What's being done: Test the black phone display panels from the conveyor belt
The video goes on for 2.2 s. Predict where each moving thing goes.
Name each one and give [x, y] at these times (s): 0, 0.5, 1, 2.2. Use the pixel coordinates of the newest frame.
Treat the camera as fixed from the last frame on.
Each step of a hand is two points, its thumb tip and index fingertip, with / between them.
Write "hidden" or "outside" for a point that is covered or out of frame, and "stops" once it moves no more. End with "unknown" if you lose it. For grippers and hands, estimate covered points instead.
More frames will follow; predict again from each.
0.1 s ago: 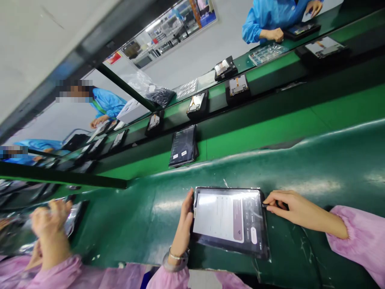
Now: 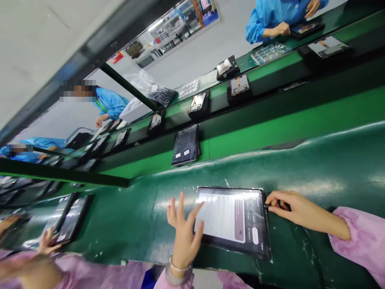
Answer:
left hand: [204, 220]/[206, 203] [251, 249]/[253, 221] [253, 226]/[254, 202] [244, 217]/[240, 192]

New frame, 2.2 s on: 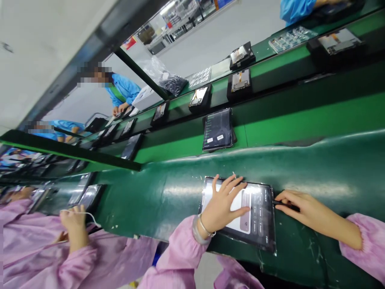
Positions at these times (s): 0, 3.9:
black tablet display panel: [239, 211] [276, 115]
black cable with plug: [278, 202] [291, 189]
left hand: [251, 210]/[248, 186] [274, 140]/[252, 116]
right hand: [278, 204]/[277, 205] [296, 191]/[301, 199]

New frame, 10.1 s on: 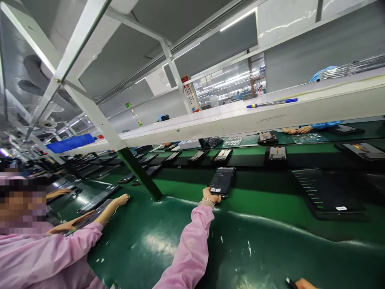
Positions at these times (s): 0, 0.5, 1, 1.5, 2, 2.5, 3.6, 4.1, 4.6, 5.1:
black tablet display panel: hidden hidden [222, 200] outside outside outside outside stops
black cable with plug: hidden hidden [297, 269] [294, 281] [292, 284] outside [289, 288] [288, 288] stops

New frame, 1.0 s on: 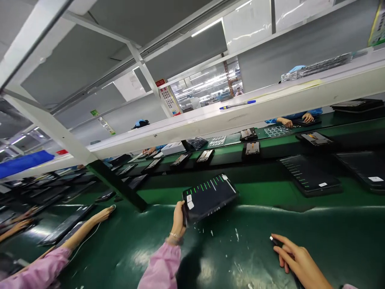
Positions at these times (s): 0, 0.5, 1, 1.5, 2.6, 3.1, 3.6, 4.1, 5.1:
black tablet display panel: [209, 197] [231, 273] [232, 274] [230, 280] [231, 270] [231, 270] [231, 270] [231, 270] [232, 273]
black cable with plug: [275, 242] [273, 252] [270, 254] [270, 262] [267, 257] stops
left hand: [184, 200]/[186, 202] [197, 252]/[199, 235] [203, 258]/[208, 241] [184, 256]/[188, 247] outside outside outside outside [255, 254]/[254, 231]
right hand: [277, 249]/[273, 246] [275, 256]/[277, 260] [274, 257]/[271, 259] [275, 262]/[274, 269] [273, 249]/[267, 249] [270, 258]/[269, 265] [272, 259]/[270, 267] [272, 259]/[269, 268] [273, 261]/[268, 264]

